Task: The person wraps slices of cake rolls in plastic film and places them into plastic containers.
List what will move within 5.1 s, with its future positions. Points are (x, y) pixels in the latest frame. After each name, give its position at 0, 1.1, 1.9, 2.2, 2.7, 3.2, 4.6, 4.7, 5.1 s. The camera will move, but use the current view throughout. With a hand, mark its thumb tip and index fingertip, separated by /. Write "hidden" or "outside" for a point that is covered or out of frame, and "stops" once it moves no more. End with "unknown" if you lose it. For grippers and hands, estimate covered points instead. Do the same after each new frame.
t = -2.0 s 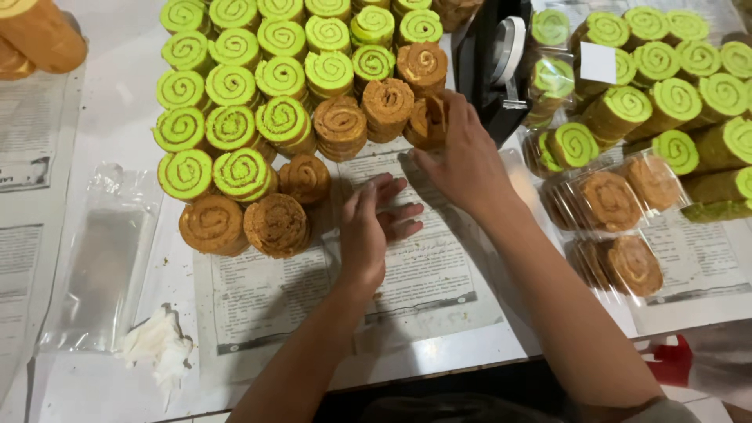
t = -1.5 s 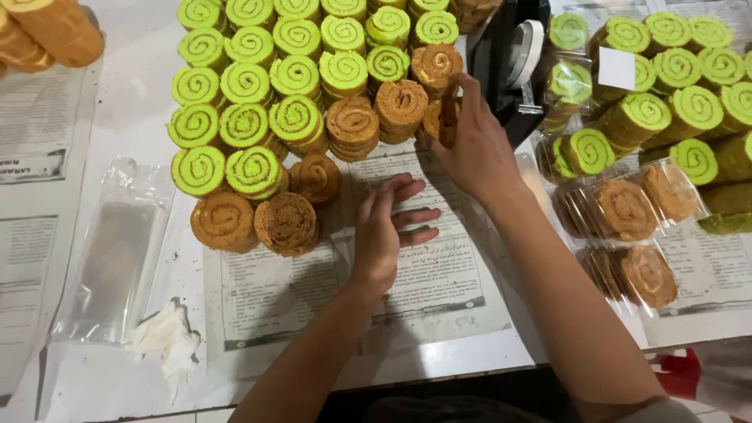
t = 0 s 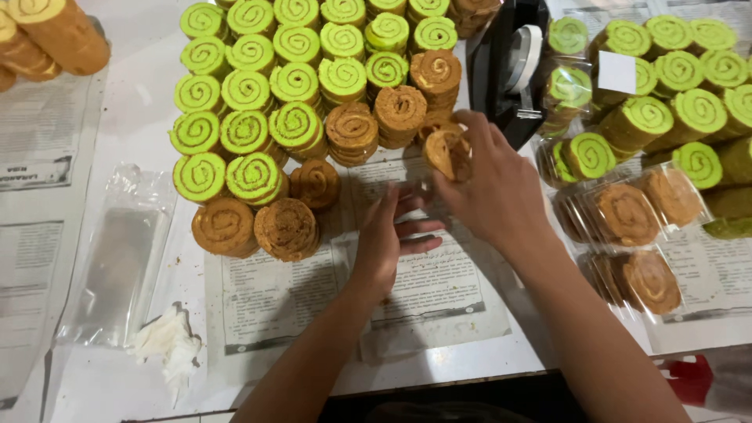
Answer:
brown cake roll slice: (448, 154) (420, 207) (424, 200) (419, 198) (423, 195) (427, 196) (420, 185) (422, 188) (427, 192)
clear plastic film wrapper: (416, 204) (411, 195) (414, 190) (414, 183) (424, 185) (424, 183) (417, 172) (418, 173) (426, 177)
left hand: (391, 182)/(419, 188) (427, 199)/(428, 181) (434, 196)/(421, 175) (420, 200)/(412, 186) (426, 196)/(426, 181) (430, 201)/(424, 187) (430, 204)/(419, 176) (431, 204)/(420, 178) (437, 208)/(430, 180)
right hand: (434, 180)/(455, 119) (423, 238)/(414, 177) (426, 234)/(419, 167) (420, 222)/(419, 176) (423, 221)/(427, 168) (420, 226)/(429, 168) (442, 188)/(458, 182) (441, 192)/(445, 154) (447, 195)/(432, 169)

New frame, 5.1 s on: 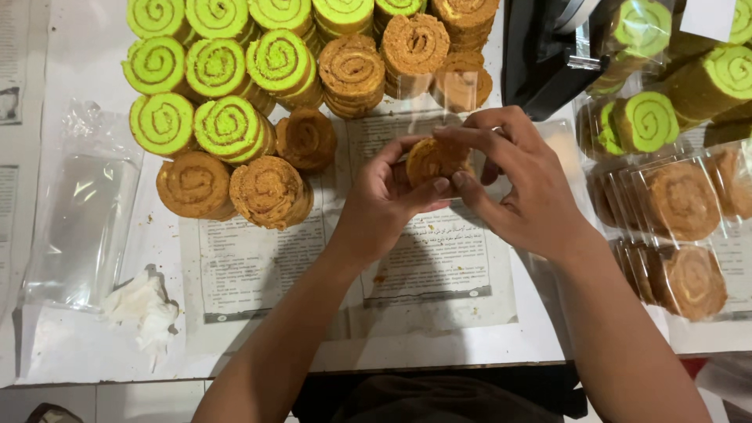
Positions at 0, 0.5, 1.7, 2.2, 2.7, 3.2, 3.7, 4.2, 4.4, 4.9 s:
brown cake roll slice: (435, 163) (435, 165) (435, 169) (430, 159) (430, 159) (433, 147) (448, 162) (429, 155) (427, 154) (422, 151)
clear plastic film wrapper: (436, 143) (438, 143) (435, 165) (433, 161) (433, 157) (434, 147) (451, 159) (430, 153) (429, 151) (424, 150)
left hand: (445, 185)/(440, 147) (447, 185)/(442, 143) (440, 172)/(440, 146) (434, 186)/(435, 140) (421, 168)/(434, 131) (438, 169)/(428, 144) (442, 176)/(429, 142) (431, 165)/(423, 152) (431, 164)/(418, 152) (434, 164)/(416, 148)
right hand: (459, 170)/(444, 134) (461, 160)/(443, 138) (466, 162)/(466, 152) (463, 160)/(462, 163) (448, 167)/(459, 155) (459, 157)/(464, 142) (455, 156)/(492, 121) (466, 158)/(473, 150) (458, 154)/(469, 148) (443, 166)/(450, 155)

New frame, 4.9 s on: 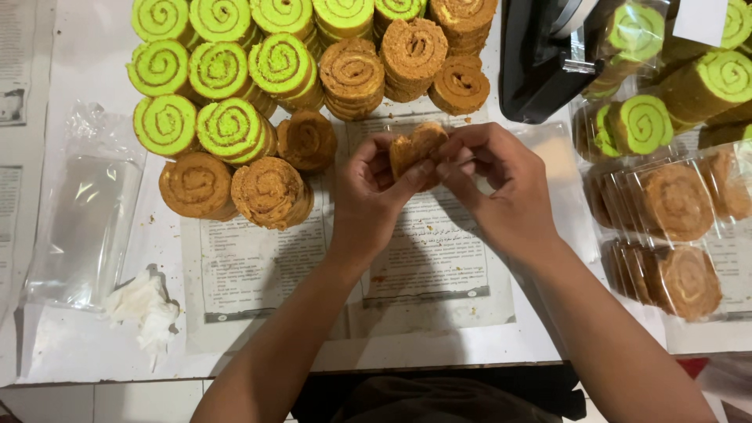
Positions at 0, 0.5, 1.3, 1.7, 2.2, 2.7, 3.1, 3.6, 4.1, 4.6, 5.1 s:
clear plastic film wrapper: (421, 150) (421, 153) (425, 164) (426, 164) (425, 165) (421, 162) (423, 162) (421, 162) (420, 162) (417, 153) (420, 153)
strip of clear tape: hidden hidden (578, 53) (604, 30) (572, 76) (572, 75) (576, 73) (574, 74) (554, 98) (456, 146) (449, 148)
left hand: (431, 165)/(413, 149) (423, 160)/(409, 148) (420, 167)/(403, 171) (424, 169)/(413, 157) (423, 166)/(408, 156) (417, 164)/(401, 155) (418, 163)/(402, 155) (417, 165)/(403, 154) (414, 164)/(399, 155) (418, 158)/(401, 146) (421, 156)/(405, 146)
right hand: (439, 166)/(446, 156) (440, 167)/(464, 144) (589, 47)/(567, 59) (613, 50)/(601, 59) (563, 87)/(557, 105) (565, 87)/(556, 102) (569, 84)/(561, 103) (566, 83)/(565, 104) (546, 101)/(549, 119) (469, 145)/(470, 140) (446, 156)/(470, 125)

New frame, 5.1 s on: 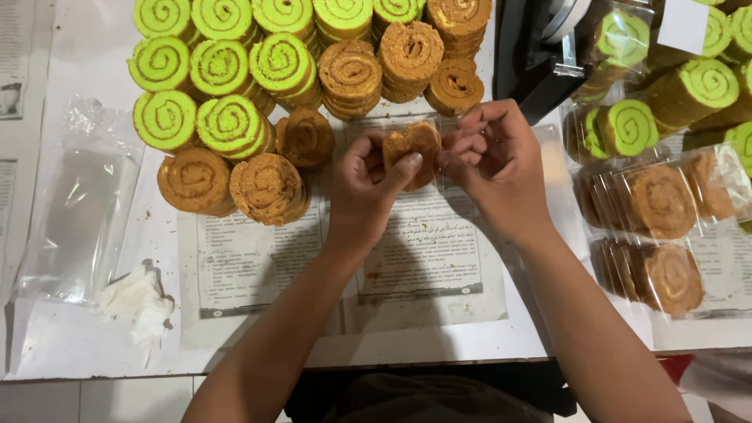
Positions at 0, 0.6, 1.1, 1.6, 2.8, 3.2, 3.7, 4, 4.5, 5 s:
brown cake roll slice: (412, 153) (412, 155) (421, 156) (420, 157) (422, 166) (447, 210) (498, 144) (626, 238) (721, 288) (728, 258)
clear plastic film wrapper: (416, 152) (416, 153) (423, 155) (425, 157) (425, 166) (446, 208) (497, 143) (626, 238) (724, 289) (728, 258)
left hand: (417, 155)/(401, 145) (423, 160)/(406, 146) (430, 169)/(412, 152) (430, 169)/(415, 148) (415, 171)/(418, 149) (435, 198)/(458, 194) (427, 162)/(422, 157) (469, 212)/(459, 214) (467, 210)/(457, 214) (456, 206)/(448, 210)
right hand: (441, 155)/(465, 125) (435, 161)/(447, 165) (437, 160)/(453, 162) (433, 164)/(453, 163) (440, 187)/(453, 134) (449, 239)/(440, 114) (518, 137)/(541, 83) (640, 226)/(686, 180) (715, 281)/(737, 275) (711, 253)/(721, 253)

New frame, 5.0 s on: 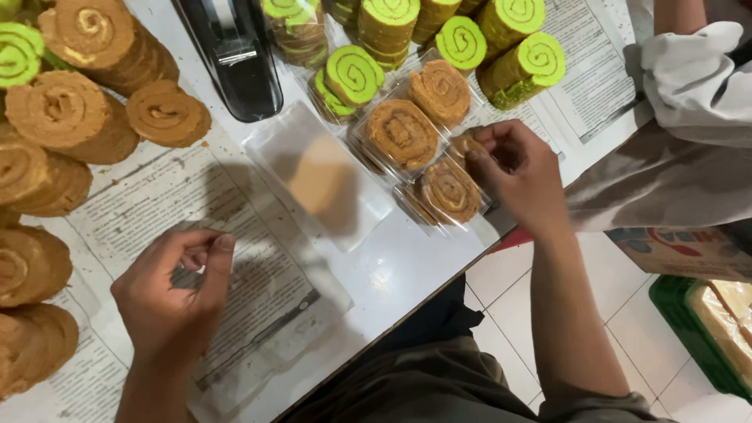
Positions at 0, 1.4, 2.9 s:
brown cake roll slice: (470, 150) (473, 158) (424, 272)
clear plastic film wrapper: (470, 150) (474, 161) (425, 272)
left hand: (220, 237)/(217, 244) (430, 269)/(428, 228) outside/(284, 377)
right hand: (467, 149)/(475, 143) (469, 172)/(471, 143) outside/(259, 353)

